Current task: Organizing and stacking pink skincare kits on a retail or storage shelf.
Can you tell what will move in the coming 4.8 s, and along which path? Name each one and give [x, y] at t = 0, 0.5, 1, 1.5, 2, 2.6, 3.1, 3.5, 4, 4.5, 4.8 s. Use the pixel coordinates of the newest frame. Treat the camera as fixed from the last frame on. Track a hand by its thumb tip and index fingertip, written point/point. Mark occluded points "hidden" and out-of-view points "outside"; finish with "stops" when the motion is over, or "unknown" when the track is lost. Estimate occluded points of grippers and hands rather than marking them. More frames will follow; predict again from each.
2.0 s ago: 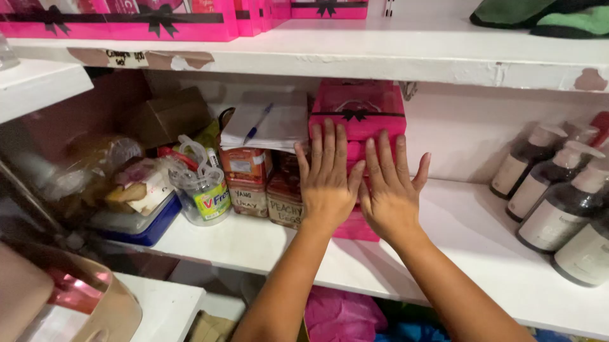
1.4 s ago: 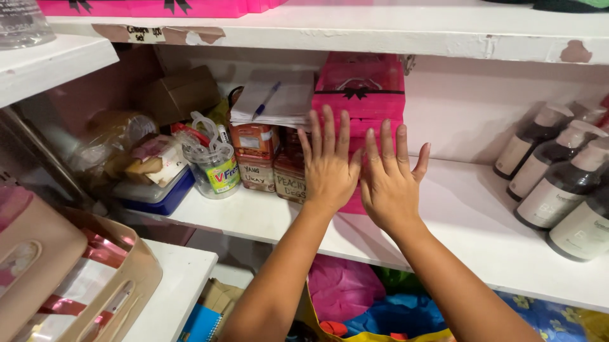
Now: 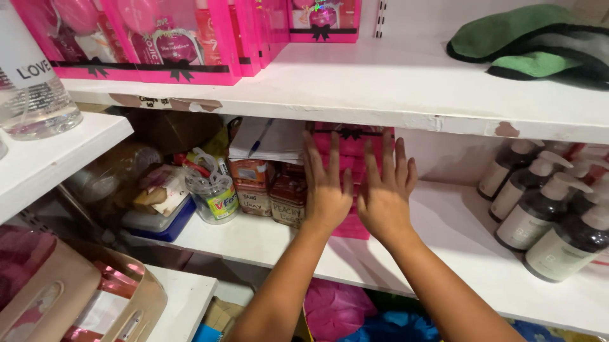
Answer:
left hand: [349, 169]/[334, 133] [345, 185]/[337, 150] [340, 208]/[333, 175] [338, 229]/[334, 199] [342, 233]/[330, 202] [364, 154]/[353, 96] outside outside outside outside outside
right hand: [360, 187]/[369, 144] [355, 200]/[357, 162] [348, 214]/[350, 182] [344, 233]/[347, 202] [353, 241]/[355, 205] [366, 158]/[388, 102] outside outside outside outside outside

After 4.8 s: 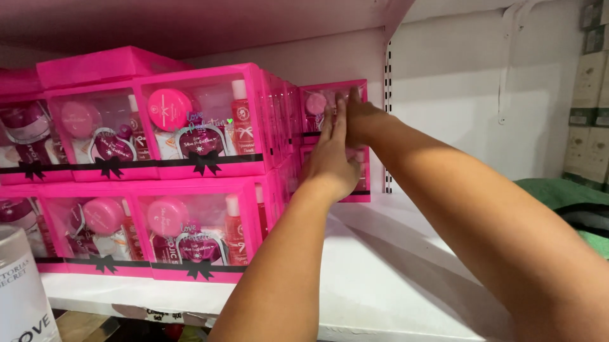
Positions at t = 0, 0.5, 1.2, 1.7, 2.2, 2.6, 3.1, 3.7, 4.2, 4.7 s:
pink skincare kit with black bow: [332, 110] [334, 111] [352, 113] [361, 169] [360, 174] [365, 178] [399, 180] [503, 236] outside hidden
pink skincare kit with black bow: [356, 176] [356, 176] [356, 176] [357, 156] [357, 139] [362, 139] hidden hidden hidden hidden
left hand: [355, 162]/[336, 98] [355, 164]/[319, 100] [349, 142]/[324, 81] [367, 183]/[345, 133] [360, 198]/[340, 143] [364, 197]/[336, 143] [371, 183]/[364, 177] [381, 187]/[336, 182] [365, 320]/[350, 273] outside
right hand: [345, 136]/[339, 96] [357, 108]/[358, 79] [358, 115]/[361, 81] [365, 165]/[376, 137] [371, 164]/[379, 147] [372, 174]/[396, 147] [409, 159]/[409, 159] [510, 192]/[496, 146] outside outside

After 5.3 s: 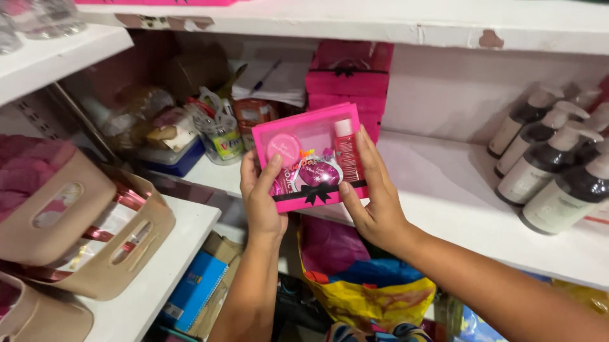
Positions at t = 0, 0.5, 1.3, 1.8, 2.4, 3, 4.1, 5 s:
pink skincare kit with black bow: [310, 159] [387, 191] [420, 190] [422, 194] [420, 170] [417, 162] [408, 145] [417, 126]
pink skincare kit with black bow: hidden hidden hidden hidden hidden hidden [413, 168] [413, 155]
left hand: [273, 158]/[268, 144] [353, 185]/[346, 177] [385, 177]/[382, 187] [407, 222]/[413, 198] [402, 199]/[408, 172] [405, 200]/[400, 178] [400, 187]/[389, 161] [383, 164]/[376, 131]
right hand: [343, 184]/[360, 134] [410, 212]/[428, 175] [437, 202]/[452, 180] [422, 235]/[429, 199] [420, 203]/[428, 171] [419, 199]/[428, 171] [407, 192]/[410, 160] [390, 179]/[405, 141]

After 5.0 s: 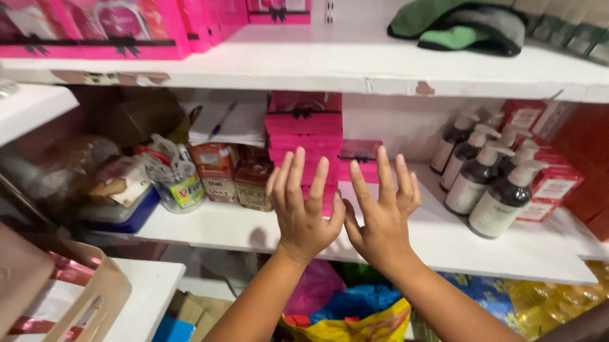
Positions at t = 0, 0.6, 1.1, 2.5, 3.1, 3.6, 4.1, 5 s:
pink skincare kit with black bow: [279, 10] [279, 10] [279, 10] hidden outside outside [294, 77] [352, 211]
left hand: [335, 190]/[324, 161] [292, 50]/outside outside [270, 15]/outside outside outside [234, 47]/[221, 28] [311, 204]/[302, 191]
right hand: [344, 203]/[351, 167] [300, 51]/outside outside [288, 5]/outside outside outside [297, 156]/[345, 9] [355, 257]/[378, 191]

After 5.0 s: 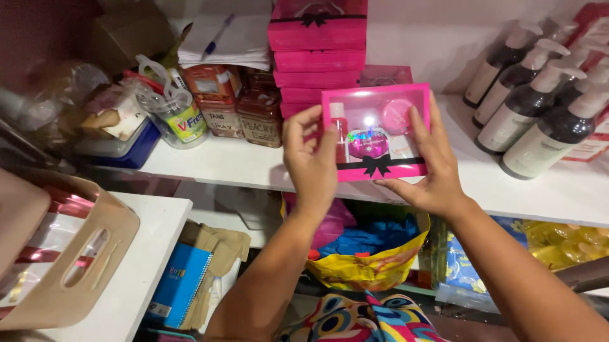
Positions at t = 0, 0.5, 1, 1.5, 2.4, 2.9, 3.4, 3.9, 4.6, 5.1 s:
pink skincare kit with black bow: [377, 133] [407, 138] [406, 110] [404, 106] [392, 100] [395, 95] [400, 88] [394, 75] stops
left hand: [332, 125]/[321, 110] [398, 160]/[370, 125] [395, 139]/[389, 107] [396, 142]/[399, 115] [394, 140]/[383, 115] [391, 142]/[384, 115] [397, 132]/[383, 108] [411, 140]/[415, 110] [258, 68]/outside outside
right hand: [377, 182]/[411, 108] [410, 175]/[442, 122] [408, 140]/[433, 101] [399, 129]/[422, 99] [403, 127]/[421, 96] [402, 138]/[399, 111] [394, 136]/[400, 106] [403, 132]/[414, 102] [290, 80]/[289, 9] outside

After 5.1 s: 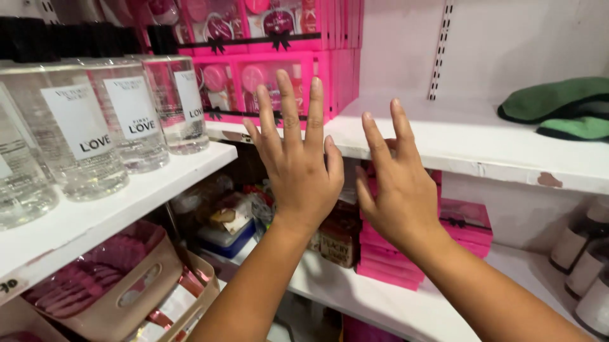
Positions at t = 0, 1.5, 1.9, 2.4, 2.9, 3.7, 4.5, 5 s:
pink skincare kit with bright pink jar: [279, 19] [279, 19] [279, 19] [276, 18] outside [280, 105] [277, 108] [280, 148]
pink skincare kit with black bow: [271, 85] [271, 85] [271, 85] [271, 85] [271, 85] hidden [270, 66] [273, 94]
left hand: [329, 138]/[317, 81] [293, 74]/[255, 49] [291, 78]/[250, 57] [288, 77]/[250, 60] [276, 80]/[242, 67] [255, 101]/[237, 94] [258, 110]/[243, 106] [252, 153]/[240, 135]
right hand: [361, 176]/[366, 117] [310, 40]/[321, 23] [301, 25]/[326, 12] [295, 12]/outside outside [297, 99]/[317, 88] [299, 113]/[320, 88] [310, 160]/[338, 122]

